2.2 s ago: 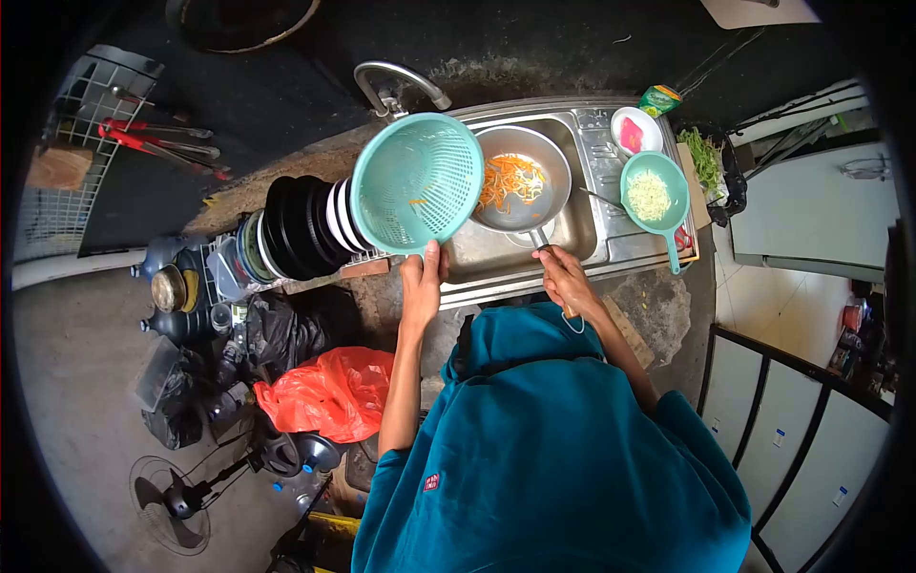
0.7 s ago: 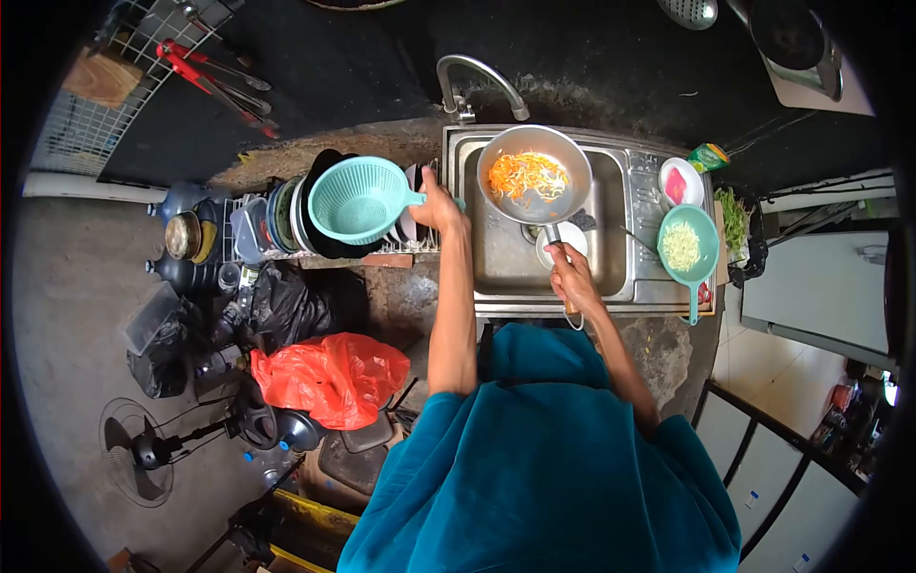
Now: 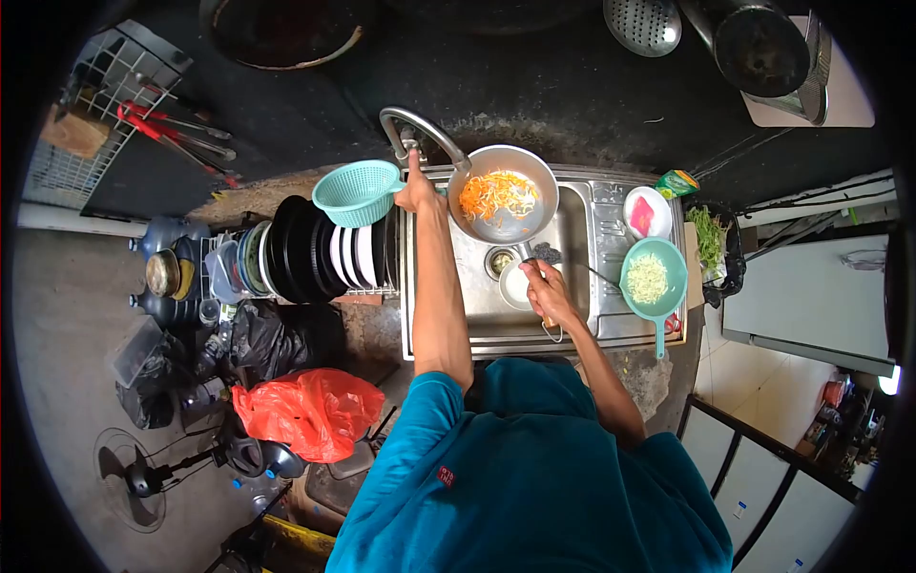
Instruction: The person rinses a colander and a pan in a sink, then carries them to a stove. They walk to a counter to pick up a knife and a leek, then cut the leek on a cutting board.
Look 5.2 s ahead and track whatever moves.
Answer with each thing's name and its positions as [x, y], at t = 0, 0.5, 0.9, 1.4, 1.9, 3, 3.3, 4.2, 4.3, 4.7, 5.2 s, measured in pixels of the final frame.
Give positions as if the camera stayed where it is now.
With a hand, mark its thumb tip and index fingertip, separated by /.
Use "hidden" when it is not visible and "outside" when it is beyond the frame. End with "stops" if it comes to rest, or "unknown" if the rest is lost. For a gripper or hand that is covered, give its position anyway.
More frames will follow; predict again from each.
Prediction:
teal plastic colander: [356, 192] [361, 170] [323, 173] [315, 266] [318, 267] [312, 268] [309, 219] [356, 165] [356, 169] [359, 170] [334, 178]
metal saucepan with shredded carrots: [502, 195] [493, 194] [468, 197] [471, 214] [476, 219] [520, 226] [505, 224] [525, 186] [534, 188] [536, 196] [514, 193]
left hand: [416, 151]/[413, 164] [421, 172]/[406, 168] [385, 180]/[373, 185] [354, 300]/[363, 287] [354, 293]/[353, 306] [360, 302]/[362, 310] [379, 212]/[366, 199] [425, 174]/[414, 169] [423, 177]/[408, 168] [423, 166]/[413, 165] [396, 156]/[398, 169]
right hand: [525, 267]/[523, 274] [517, 263]/[511, 269] [498, 265]/[487, 272] [487, 292]/[492, 299] [487, 301]/[492, 306] [517, 313]/[517, 320] [509, 311]/[510, 320] [524, 277]/[520, 282] [532, 278]/[527, 283] [534, 287]/[530, 292] [520, 288]/[515, 292]

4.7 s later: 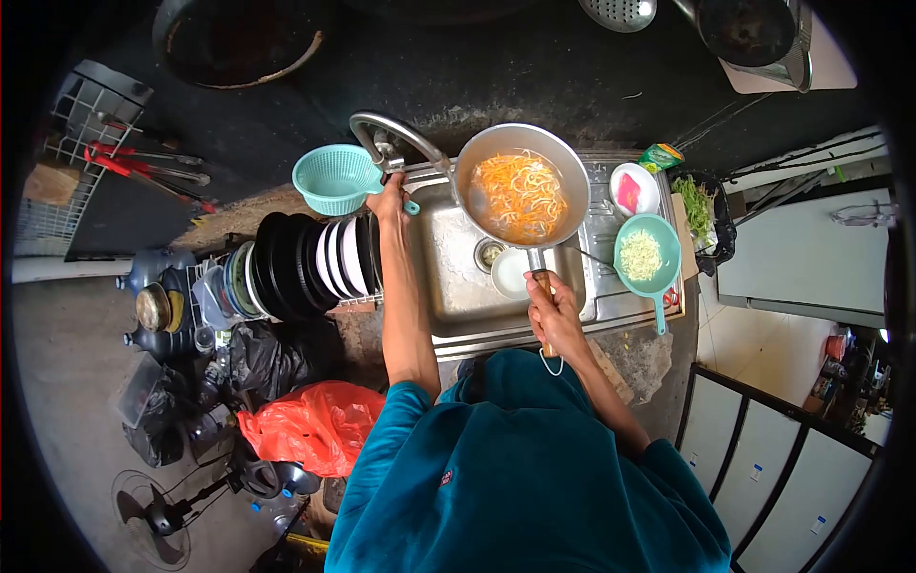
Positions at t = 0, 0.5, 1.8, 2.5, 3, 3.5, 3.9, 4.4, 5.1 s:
teal plastic colander: [336, 179] [311, 190] [316, 171] [316, 302] [402, 308] [554, 207] [591, 192] [526, 204] [474, 253]
metal saucepan with shredded carrots: [521, 186] [498, 185] [554, 253] [491, 242] [520, 242] [703, 299] [730, 324] [677, 277] [646, 257]
teal plastic dipper bowl with handle: [647, 255] [647, 255] [647, 255] [647, 255] [647, 255] [647, 255] [655, 257] [609, 286] [579, 303]
chopped pale cabbage: [640, 255] [640, 255] [640, 255] [640, 255] [640, 255] [643, 256] [646, 258] [604, 283] [575, 298]
left hand: [401, 167]/[391, 167] [372, 160]/[376, 173] [391, 146]/[378, 164] [363, 335]/[367, 344] [443, 357]/[443, 366] [597, 250]/[586, 245] [618, 244]/[608, 243] [556, 272]/[546, 271] [523, 305]/[514, 310]
right hand: [530, 281]/[526, 285] [515, 283]/[511, 287] [552, 339]/[545, 337] [508, 311]/[514, 317] [541, 316]/[548, 325] [676, 380]/[673, 386] [698, 382]/[693, 389] [657, 338]/[653, 343] [635, 317]/[634, 318]

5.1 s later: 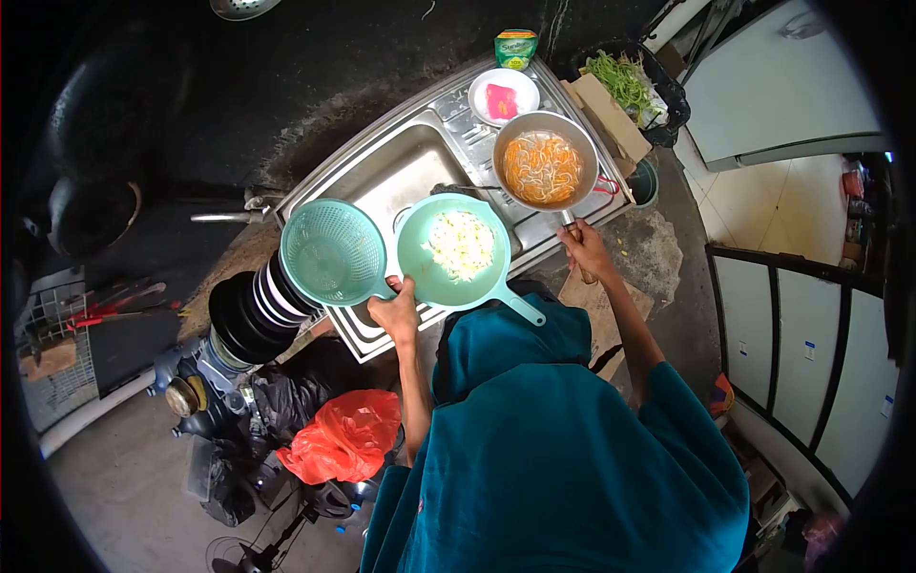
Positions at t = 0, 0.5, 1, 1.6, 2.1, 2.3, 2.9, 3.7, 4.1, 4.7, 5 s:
teal plastic colander: [332, 252] [341, 244] [337, 248] [353, 246] [341, 244] [330, 245] [328, 243] [335, 235] [343, 263] [328, 261] [332, 250]
teal plastic dipper bowl with handle: [452, 252] [458, 247] [450, 248] [383, 210] [336, 222] [334, 221] [341, 212] [297, 179] [288, 191] [268, 189] [276, 186]
chopped pale cabbage: [461, 245] [468, 242] [462, 241] [413, 183] [344, 243] [333, 244] [331, 241] [335, 233] [346, 257] [333, 257] [336, 246]
left hand: [405, 276]/[399, 285] [411, 272]/[403, 276] [409, 273]/[402, 280] [368, 278]/[406, 284] [357, 266]/[392, 273] [346, 263]/[378, 272] [343, 264]/[370, 275] [347, 268]/[367, 283] [353, 300]/[367, 304] [339, 287]/[357, 297] [340, 283]/[358, 295]
right hand: [560, 232]/[564, 232] [563, 232]/[580, 215] [565, 233]/[572, 226] [452, 271]/[447, 252] [414, 249]/[403, 233] [406, 252]/[402, 235] [395, 247]/[402, 237] [333, 238]/[341, 227] [258, 202]/[294, 189] [243, 211]/[282, 192] [262, 216]/[287, 201]

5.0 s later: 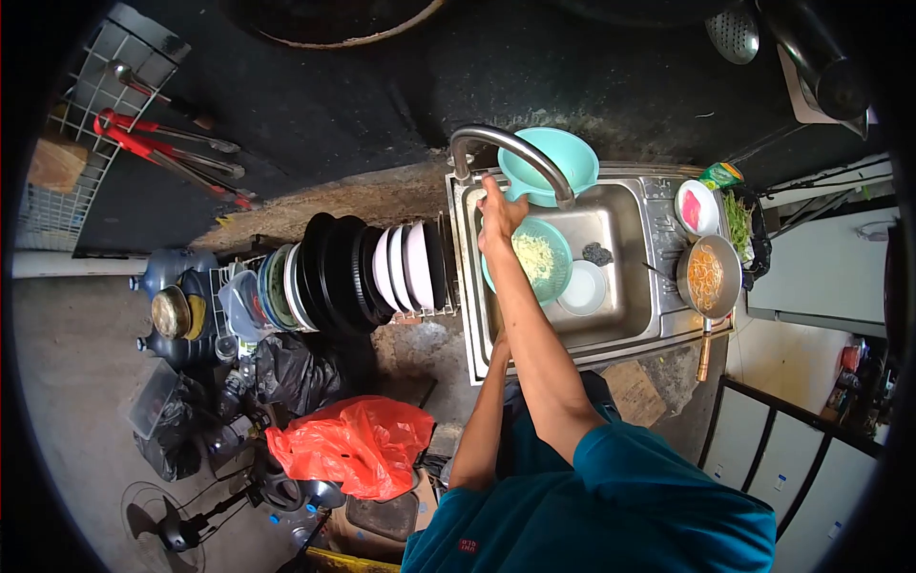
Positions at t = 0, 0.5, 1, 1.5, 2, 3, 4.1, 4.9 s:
teal plastic colander: [532, 261] [524, 270] [523, 271] [539, 274] [553, 238] [579, 240] [597, 219] [550, 248]
teal plastic dipper bowl with handle: [550, 165] [571, 204] [580, 239] [609, 247] [611, 226] [675, 331] [666, 313] [659, 304]
chopped pale cabbage: [531, 258] [526, 267] [524, 270] [539, 272] [553, 240] [580, 243] [601, 220] [551, 253]
left hand: [528, 299]/[535, 319] [526, 305]/[532, 327] [526, 304]/[533, 326] [539, 302]/[542, 323] [545, 277]/[546, 297] [561, 273]/[555, 296] [595, 274]/[568, 292] [565, 284]/[547, 304]
right hand: [486, 178]/[508, 181] [576, 250]/[551, 260] [589, 289]/[574, 314] [613, 304]/[605, 319] [617, 300]/[620, 288] [678, 373]/[667, 391] [668, 360]/[662, 377] [662, 354]/[655, 370]

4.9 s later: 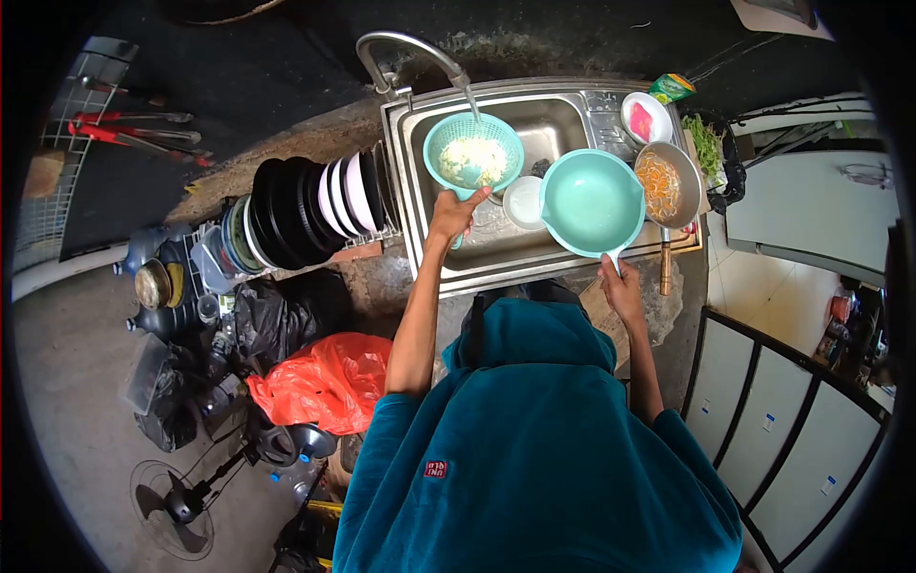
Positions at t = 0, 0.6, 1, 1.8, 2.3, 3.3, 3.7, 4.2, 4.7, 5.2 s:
teal plastic colander: [472, 155] [474, 153] [472, 152] [473, 131] [464, 127] [460, 150] [473, 144] [463, 148] [477, 144] [470, 141]
teal plastic dipper bowl with handle: [593, 202] [600, 206] [601, 180] [596, 214] [530, 197] [540, 193] stops
chopped pale cabbage: [474, 159] [472, 158] [475, 151] [482, 130] [475, 127] [460, 155] [477, 142] [463, 138] [492, 145] [490, 138]
left hand: [490, 187]/[477, 210] [492, 192]/[474, 217] [493, 204]/[480, 221] [491, 178]/[484, 195] [491, 175]/[483, 192] [416, 182]/[409, 175] [423, 172]/[407, 163] [507, 122]/[505, 124] [479, 136]/[468, 133] [492, 150]/[486, 124]
right hand: [605, 256]/[602, 275] [610, 261]/[605, 280] [606, 243]/[598, 256] [607, 265]/[597, 288] [555, 233]/[565, 222] [483, 172]/[488, 186] [489, 176]/[492, 190] [484, 191]/[492, 192] [495, 182]/[501, 184] [493, 178]/[497, 183]

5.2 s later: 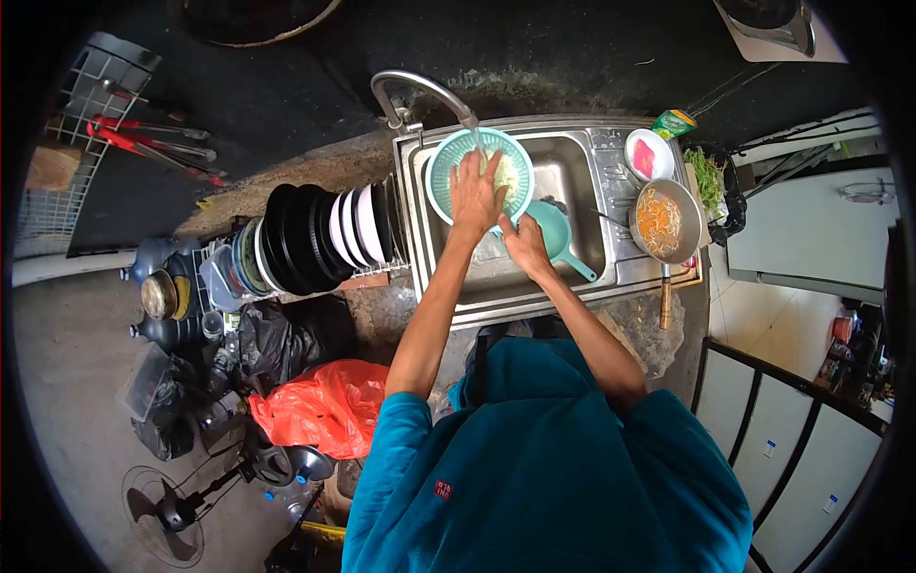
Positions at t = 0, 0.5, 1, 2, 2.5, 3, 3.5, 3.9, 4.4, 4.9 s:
teal plastic colander: [479, 179] [467, 177] [492, 174] [489, 173] [505, 145] [478, 162] [486, 168] [493, 166] [493, 175] [493, 167]
chopped pale cabbage: [498, 176] [483, 182] [498, 186] [497, 183] [503, 151] [485, 170] [479, 179] [487, 175] [494, 179] [488, 172]
left hand: [500, 189]/[495, 163] [480, 187]/[469, 172] [479, 180]/[475, 176] [484, 177]/[482, 171] [430, 170]/[431, 156] [467, 166]/[474, 150] [452, 142]/[453, 134] [412, 157]/[418, 122] [406, 149]/[422, 124] [415, 151]/[422, 124]
right hand: [500, 216]/[504, 221] [489, 214]/[494, 221] [501, 207]/[507, 224] [502, 204]/[506, 220] [504, 185]/[504, 206] [494, 195]/[497, 208] [502, 198]/[502, 212] [512, 204]/[514, 218] [525, 204]/[523, 221] [513, 212]/[507, 224]

